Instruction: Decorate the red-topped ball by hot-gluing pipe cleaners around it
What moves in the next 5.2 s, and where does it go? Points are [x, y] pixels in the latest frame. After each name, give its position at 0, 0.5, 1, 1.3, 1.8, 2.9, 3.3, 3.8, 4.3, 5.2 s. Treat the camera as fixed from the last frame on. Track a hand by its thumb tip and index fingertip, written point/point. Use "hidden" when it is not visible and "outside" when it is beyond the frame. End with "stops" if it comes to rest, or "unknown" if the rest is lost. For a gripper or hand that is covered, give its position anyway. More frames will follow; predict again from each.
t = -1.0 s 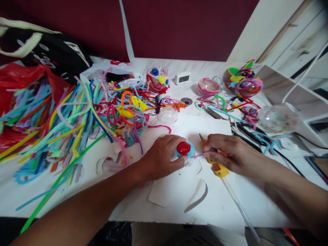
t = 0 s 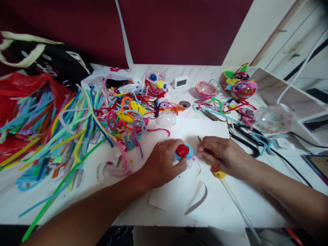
left hand: [183, 159]/[187, 147] [182, 159]/[186, 145] [183, 159]/[186, 147] [183, 159]/[186, 147] [183, 159]/[186, 146] [184, 160]/[186, 143] [184, 164]/[187, 143] [189, 168]/[184, 143] [187, 170]/[184, 147] [185, 174]/[185, 151]
right hand: [200, 155]/[200, 156] [198, 152]/[197, 154] [195, 151]/[195, 153] [196, 150]/[194, 152] [195, 150]/[193, 153] [194, 152]/[189, 152] [194, 154]/[191, 153] [195, 153]/[190, 153] [195, 156]/[190, 154] [193, 165]/[191, 159]

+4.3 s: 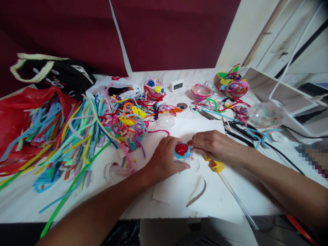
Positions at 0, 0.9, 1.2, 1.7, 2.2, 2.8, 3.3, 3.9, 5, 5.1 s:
thin purple pipe cleaner: hidden [192, 154] [191, 155] [192, 155] [194, 153] [193, 152] [196, 149] hidden [196, 148] [197, 148]
left hand: [187, 166]/[182, 145] [185, 169]/[183, 149] [182, 167]/[184, 147] [180, 159]/[184, 144] [180, 158]/[185, 144] [180, 159]/[185, 144] [180, 160]/[187, 143] [181, 160]/[190, 149] stops
right hand: [192, 152]/[189, 151] [191, 160]/[189, 155] [189, 161]/[189, 157] [190, 160]/[189, 156] [193, 155]/[189, 155] [192, 153]/[189, 154] stops

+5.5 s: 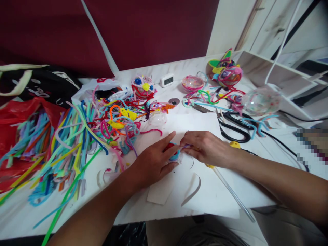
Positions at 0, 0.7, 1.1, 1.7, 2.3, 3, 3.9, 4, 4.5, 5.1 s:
red-topped clear ball with blue ring: [174, 154] [171, 151] [171, 151] [170, 151] [169, 152] stops
thin purple pipe cleaner: [187, 146] [186, 151] [188, 149] [183, 150] [179, 152] [179, 154] [181, 150] [181, 150] hidden hidden
left hand: [176, 164]/[181, 147] [171, 165]/[174, 140] [170, 164]/[174, 142] [167, 164]/[174, 141] [174, 171]/[173, 143] [173, 161]/[173, 144] [168, 160]/[173, 144] [167, 160]/[173, 144] [167, 161]/[175, 144] [171, 158]/[173, 149]
right hand: [183, 150]/[181, 149] [183, 154]/[182, 153] [185, 151]/[181, 153] [181, 150]/[178, 152] [178, 153]/[178, 155] [175, 157]/[179, 157] [180, 152]/[179, 152] [179, 152]/[179, 152] stops

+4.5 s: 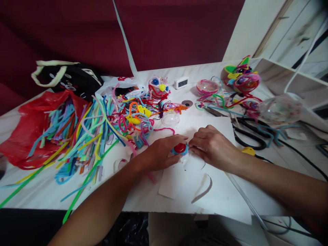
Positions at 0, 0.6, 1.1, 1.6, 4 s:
red-topped clear ball with blue ring: [180, 150] [181, 150] [183, 149] [184, 148] [185, 144]
thin purple pipe cleaner: hidden hidden [199, 147] [203, 146] [215, 158]
left hand: [180, 157]/[190, 142] [184, 155]/[186, 146] [184, 153]/[188, 147] stops
right hand: [190, 148]/[189, 149] [190, 148]/[190, 150] [196, 149]/[195, 149] [244, 174]/[235, 154] unknown

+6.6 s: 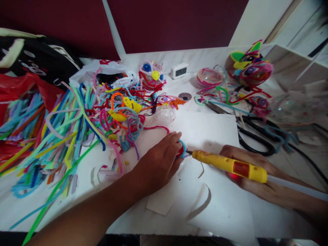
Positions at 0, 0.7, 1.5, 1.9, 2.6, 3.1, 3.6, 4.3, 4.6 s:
thin purple pipe cleaner: [188, 156] [188, 156] [189, 156] hidden hidden [190, 155] [207, 157] [206, 157] [202, 157]
yellow hot glue gun: [230, 169] [230, 170] [230, 164] [231, 169] [230, 169] [233, 164] [229, 158] [224, 150] [263, 149]

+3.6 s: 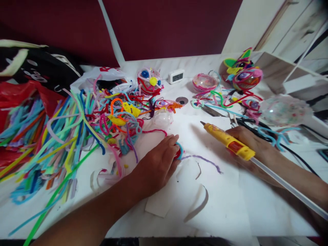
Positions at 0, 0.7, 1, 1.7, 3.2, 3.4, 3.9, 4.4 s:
red-topped clear ball with blue ring: [178, 152] [178, 152] [178, 153] [180, 153] [178, 155] [176, 154] [176, 153] [172, 155]
thin purple pipe cleaner: [203, 159] [201, 159] [198, 158] [187, 150] hidden hidden hidden hidden
yellow hot glue gun: [223, 159] [219, 152] [253, 150] stops
left hand: [178, 161]/[182, 152] [178, 162]/[182, 152] [178, 162]/[183, 151] [178, 161]/[184, 153] [181, 164]/[183, 151] [180, 163]/[179, 150] [182, 168]/[175, 152] [174, 168]/[177, 147]

